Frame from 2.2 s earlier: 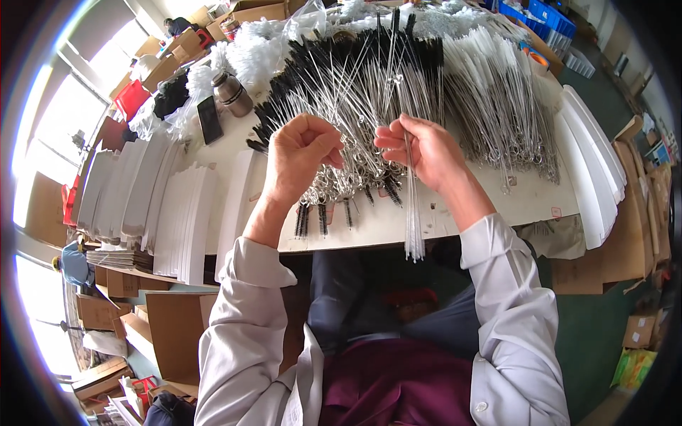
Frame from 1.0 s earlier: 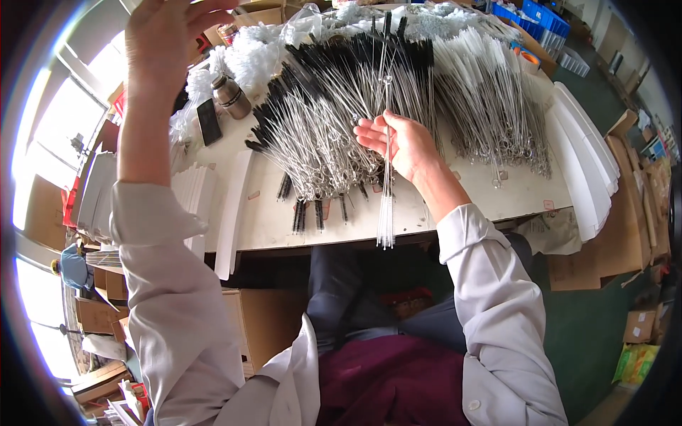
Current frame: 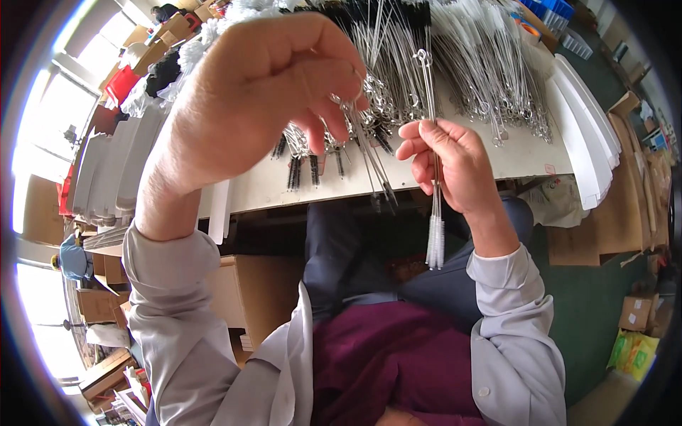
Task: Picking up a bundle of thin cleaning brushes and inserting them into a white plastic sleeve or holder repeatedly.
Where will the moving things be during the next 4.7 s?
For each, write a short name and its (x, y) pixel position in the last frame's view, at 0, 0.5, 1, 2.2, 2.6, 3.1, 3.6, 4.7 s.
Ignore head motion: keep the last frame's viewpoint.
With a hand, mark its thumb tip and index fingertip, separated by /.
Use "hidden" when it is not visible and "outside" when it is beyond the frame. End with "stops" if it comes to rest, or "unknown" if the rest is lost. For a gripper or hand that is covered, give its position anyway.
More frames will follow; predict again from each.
bundle of white-bristled wire brushes: (434, 160) (461, 217) (482, 227) (438, 203) (418, 224) (400, 234) (393, 242) (410, 228)
bundle of black-bristled wire brushes: (368, 149) (420, 119) (480, 213) (430, 198) (408, 223) (390, 235) (375, 237) (396, 232)
long white cardboard sleeve box: (222, 194) (222, 194) (222, 194) (227, 171) (208, 172) (236, 181) (245, 185) (303, 204)
left hand: (338, 66)/(345, 80) (395, 36)/(406, 58) (466, 332)/(477, 315) (241, 189)/(217, 191) (212, 181)/(213, 191) (233, 187)/(260, 157) (263, 177)/(271, 158) (336, 216)/(350, 213)
right hand: (425, 120)/(403, 135) (452, 171)/(433, 191) (483, 189)/(456, 191) (427, 192)/(417, 208) (401, 216)/(404, 226) (384, 233)/(390, 234) (373, 242)/(378, 236) (378, 239)/(387, 202)

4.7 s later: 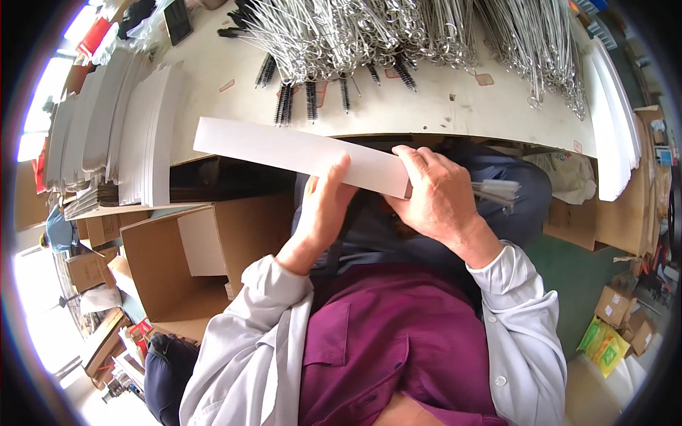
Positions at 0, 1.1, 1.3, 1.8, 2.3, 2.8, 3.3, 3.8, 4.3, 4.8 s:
bundle of white-bristled wire brushes: (428, 183) (398, 182) (381, 182) (396, 191) (398, 188) (392, 187) hidden hidden hidden hidden
bundle of black-bristled wire brushes: (411, 185) (390, 187) (383, 186) hidden hidden hidden hidden hidden hidden hidden
long white cardboard sleeve box: (304, 153) (329, 212) (319, 215) (336, 217) (333, 218) (336, 225) (338, 230) (342, 230) (346, 232) (347, 233)
left hand: (340, 160)/(357, 157) (365, 210)/(351, 190) (356, 209)/(339, 189) (373, 215)/(359, 193) (367, 214)/(356, 193) (376, 223)/(358, 200) (376, 225)/(356, 204) (386, 228)/(369, 191) stops
right hand: (388, 190)/(403, 147) (406, 178)/(407, 172) (410, 173)/(418, 143) (413, 175)/(409, 166) (423, 187)/(418, 182) (404, 192)/(403, 185) (394, 209)/(394, 187) (397, 212)/(387, 205) (394, 213)/(391, 201) (383, 214)/(381, 204)

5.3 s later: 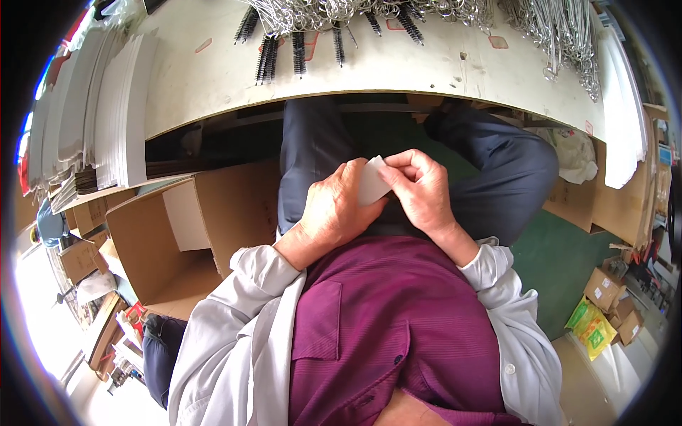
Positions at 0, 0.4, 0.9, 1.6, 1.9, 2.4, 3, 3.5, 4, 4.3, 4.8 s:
long white cardboard sleeve box: (335, 207) (333, 209) (332, 204) (334, 194) (242, 155) (144, 97) (140, 106) stops
long white cardboard sleeve box: hidden hidden hidden hidden hidden hidden (631, 117) (627, 109) (630, 114) (637, 101) (398, 93)
left hand: (378, 196)/(364, 161) (375, 204)/(363, 166) (371, 196)/(356, 159) (368, 195)/(354, 163) (253, 158)/(241, 148) (144, 94)/(141, 93) (204, 63)/(199, 54) (201, 66)/(196, 57) (205, 64)/(198, 56) (199, 70)/(191, 58) (402, 150)/(438, 88)
right hand: (379, 169)/(383, 167) (383, 168)/(386, 174) (370, 181)/(372, 156) (389, 163)/(386, 137) (408, 122)/(407, 107) (427, 79)/(426, 76) (586, 127)/(602, 120) (599, 154)/(618, 146) (613, 163)/(632, 158) (616, 142)/(640, 142) (456, 159)/(463, 110)

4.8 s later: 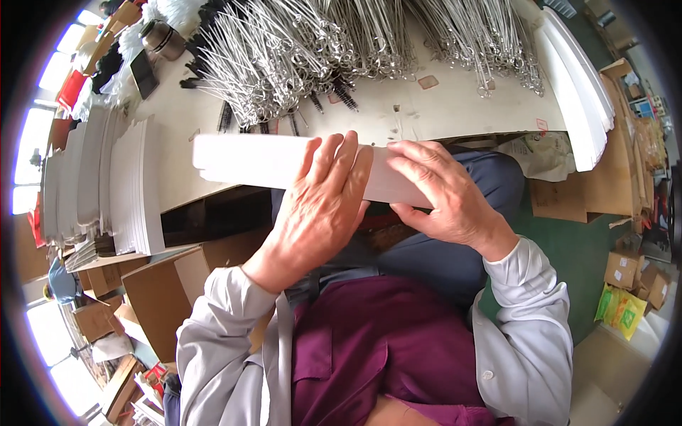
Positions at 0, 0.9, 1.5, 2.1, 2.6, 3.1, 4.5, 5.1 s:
long white cardboard sleeve box: (325, 168) (297, 191) (283, 193) (288, 195) (300, 203) (310, 194) (340, 131) (346, 141)
left hand: (357, 205)/(368, 150) (331, 198)/(334, 149) (327, 198)/(329, 152) (329, 200)/(329, 161) (343, 202)/(341, 163) (334, 208)/(326, 163) (354, 148)/(341, 114) (348, 161)/(342, 123)
right hand: (405, 201)/(395, 160) (383, 183)/(390, 154) (373, 178)/(373, 172) (376, 171)/(363, 177) (366, 203)/(356, 159) (375, 196)/(362, 154) (408, 134)/(391, 105) (376, 165)/(367, 118)

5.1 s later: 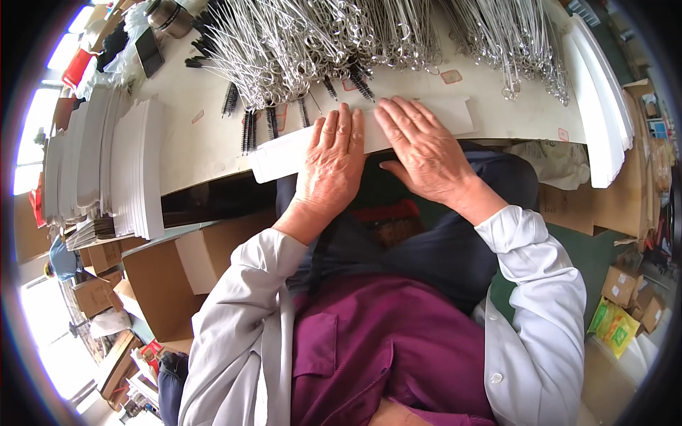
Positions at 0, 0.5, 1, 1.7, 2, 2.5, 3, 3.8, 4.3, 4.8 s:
long white cardboard sleeve box: (360, 132) (357, 133) (357, 144) (315, 209) (319, 224) (321, 239) (327, 242) (324, 247) stops
left hand: (360, 152)/(356, 111) (305, 170)/(318, 128) (287, 172)/(293, 135) (352, 214)/(331, 183) (353, 227)/(331, 201) (364, 233)/(349, 187) (365, 233)/(358, 201) (371, 229)/(349, 189) (371, 229)/(351, 197) (367, 237)/(354, 209)
right hand: (389, 158)/(384, 108) (438, 143)/(443, 96) (441, 140)/(444, 97) (395, 180)/(402, 139) (377, 203)/(387, 171) (368, 212)/(368, 220) (361, 225)/(360, 216) (360, 215)/(358, 204) (360, 211)/(365, 210) (368, 202)/(373, 215)

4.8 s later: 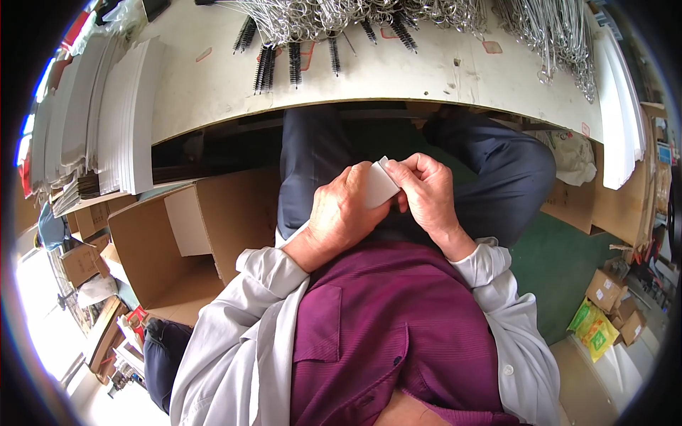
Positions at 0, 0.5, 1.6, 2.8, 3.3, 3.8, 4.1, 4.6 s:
long white cardboard sleeve box: (341, 208) (342, 203) (275, 183) (154, 30) stops
left hand: (382, 199)/(371, 167) (381, 192)/(366, 164) (312, 179)/(287, 148) outside outside outside unknown
right hand: (390, 161)/(393, 175) (376, 180)/(378, 158) (394, 135)/(393, 115) (440, 84)/(441, 80) (439, 87)/(441, 80) outside outside outside

